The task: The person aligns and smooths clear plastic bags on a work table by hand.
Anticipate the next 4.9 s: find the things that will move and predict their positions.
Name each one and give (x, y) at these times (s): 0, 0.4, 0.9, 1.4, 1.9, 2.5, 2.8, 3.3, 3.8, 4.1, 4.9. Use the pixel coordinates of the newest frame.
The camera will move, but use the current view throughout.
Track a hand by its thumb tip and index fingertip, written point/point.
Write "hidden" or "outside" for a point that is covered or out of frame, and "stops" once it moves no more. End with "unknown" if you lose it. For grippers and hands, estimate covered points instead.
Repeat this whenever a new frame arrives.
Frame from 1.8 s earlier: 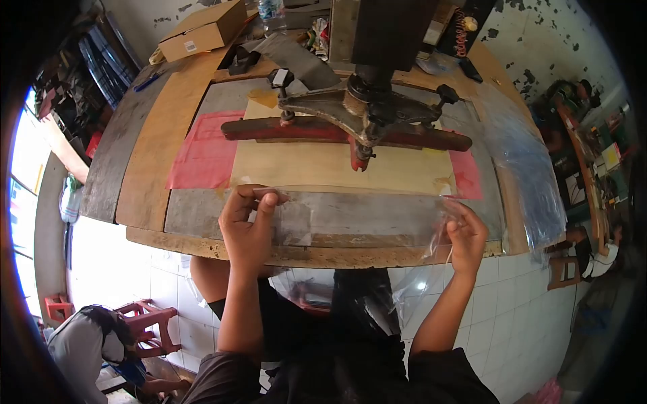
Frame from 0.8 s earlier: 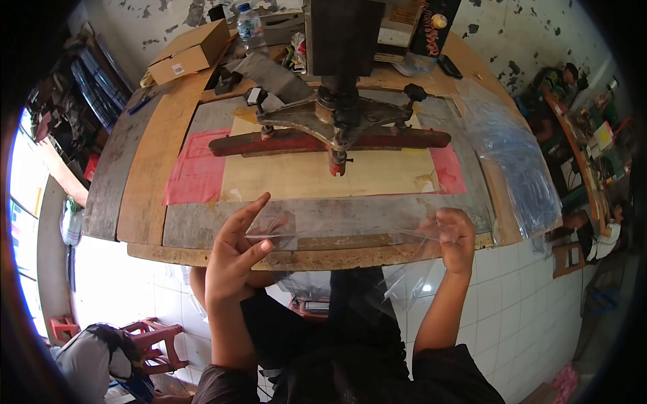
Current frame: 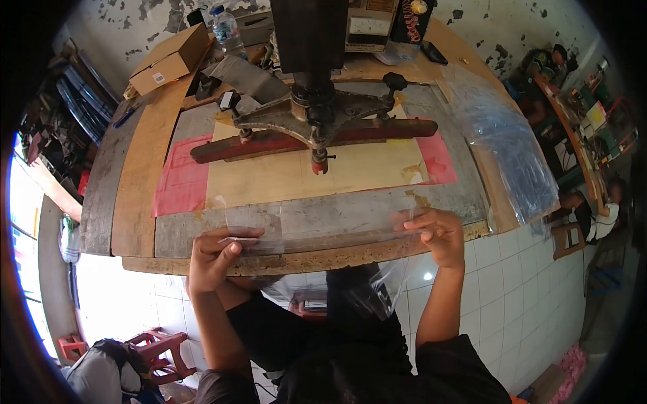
clear plastic bag: (329, 247) (322, 241) (315, 305) (307, 292) (328, 308) (349, 310) (353, 308) stops
left hand: (243, 246)/(252, 241) (241, 251)/(242, 239) (335, 336)/(302, 255) (220, 263)/(206, 240) (241, 291)/(219, 248) (270, 319)/(297, 258) (308, 330)/(319, 261) (313, 300)/(305, 268) (326, 306)/(321, 285) (328, 311)/(323, 289) (324, 293)/(320, 290)
right hand: (418, 237)/(407, 226) (414, 226)/(415, 189) (339, 318)/(333, 279) (379, 341)/(375, 324) (414, 323)/(378, 320) (392, 307)/(349, 291) (396, 311)/(362, 305) (394, 306)/(356, 302) (396, 307)/(352, 304) stops

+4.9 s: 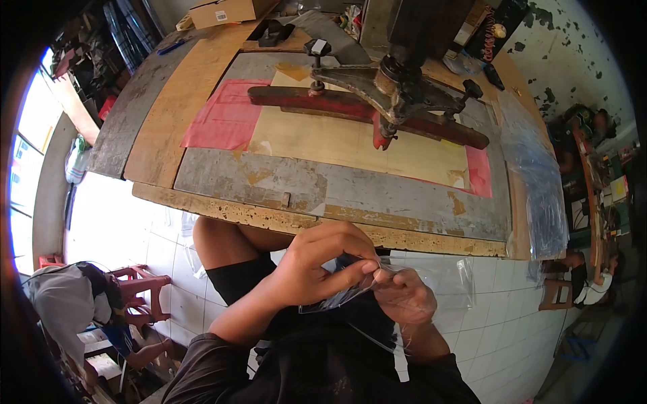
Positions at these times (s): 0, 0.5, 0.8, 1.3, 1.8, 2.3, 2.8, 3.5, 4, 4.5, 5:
clear plastic bag: (394, 288) (394, 287) (389, 288) (383, 281) (381, 285) (382, 298) (379, 295) (378, 286) (383, 274) (380, 274) (376, 226)
left hand: (372, 265)/(370, 260) (375, 299)/(371, 260) (370, 281)/(370, 264) (358, 246)/(355, 213) (365, 251)/(365, 219) (383, 279)/(385, 244) (379, 277)/(384, 259) (376, 268)/(378, 248) (349, 279)/(343, 262) (324, 281)/(323, 258) (314, 179)/(311, 163)
right hand: (428, 295)/(390, 278) (436, 288)/(390, 271) (430, 284)/(384, 271) (429, 275)/(401, 266) (447, 370)/(437, 356) (397, 285)/(409, 265) (404, 274)/(409, 257) (401, 264)/(405, 259) (431, 256)/(440, 236) (449, 232)/(455, 223) (465, 191)/(461, 194)

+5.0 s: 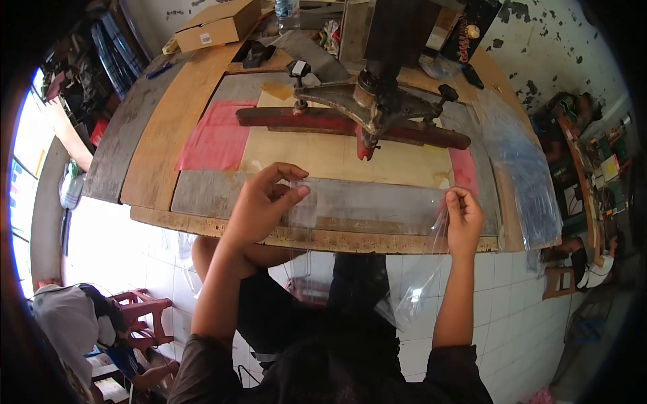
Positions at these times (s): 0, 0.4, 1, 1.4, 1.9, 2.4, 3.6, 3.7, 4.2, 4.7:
left hand: (304, 193)/(299, 178) (300, 194)/(293, 173) (308, 200)/(306, 168) (304, 197)/(298, 160) (304, 194)/(299, 163) (313, 209)/(314, 181) (348, 253)/(341, 210) stops
right hand: (450, 191)/(446, 194) (448, 192)/(443, 198) (463, 199)/(455, 202) (453, 195)/(448, 199) (444, 194)/(441, 196) (442, 201)/(445, 196) (445, 218)/(454, 221) (443, 216)/(455, 222) (443, 208)/(456, 219) (444, 205)/(453, 204)

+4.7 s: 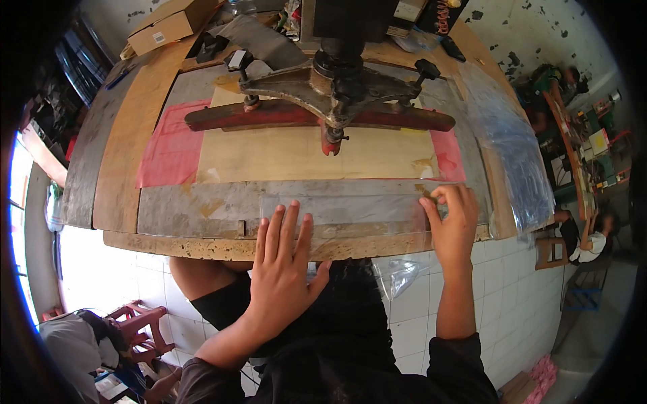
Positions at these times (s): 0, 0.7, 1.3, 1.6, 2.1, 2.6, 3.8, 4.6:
left hand: (321, 262)/(308, 217) (335, 266)/(324, 222) (342, 265)/(332, 221) (335, 264)/(328, 218) (331, 260)/(328, 218) (333, 260)/(329, 219) (298, 350)/(308, 324) outside
right hand: (428, 199)/(438, 198) (380, 249)/(399, 207) (353, 260)/(344, 221) (369, 250)/(352, 221) (399, 242)/(389, 218) (398, 242)/(391, 216) (397, 238)/(395, 215) unknown

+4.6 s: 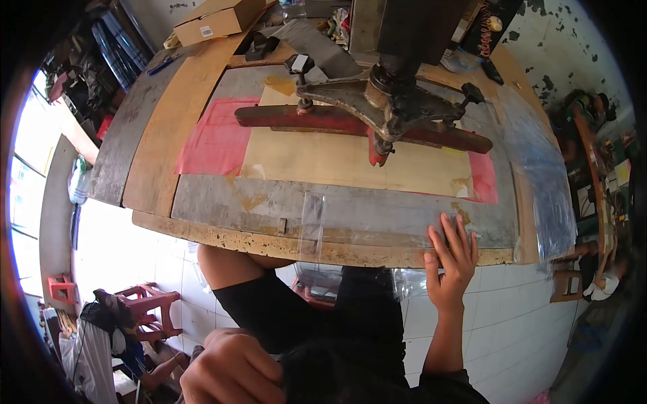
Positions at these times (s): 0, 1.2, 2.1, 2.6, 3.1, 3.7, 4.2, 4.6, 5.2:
clear plastic bag: (374, 240) (383, 239) (387, 238) stops
left hand: outside (371, 275)/(362, 225) unknown

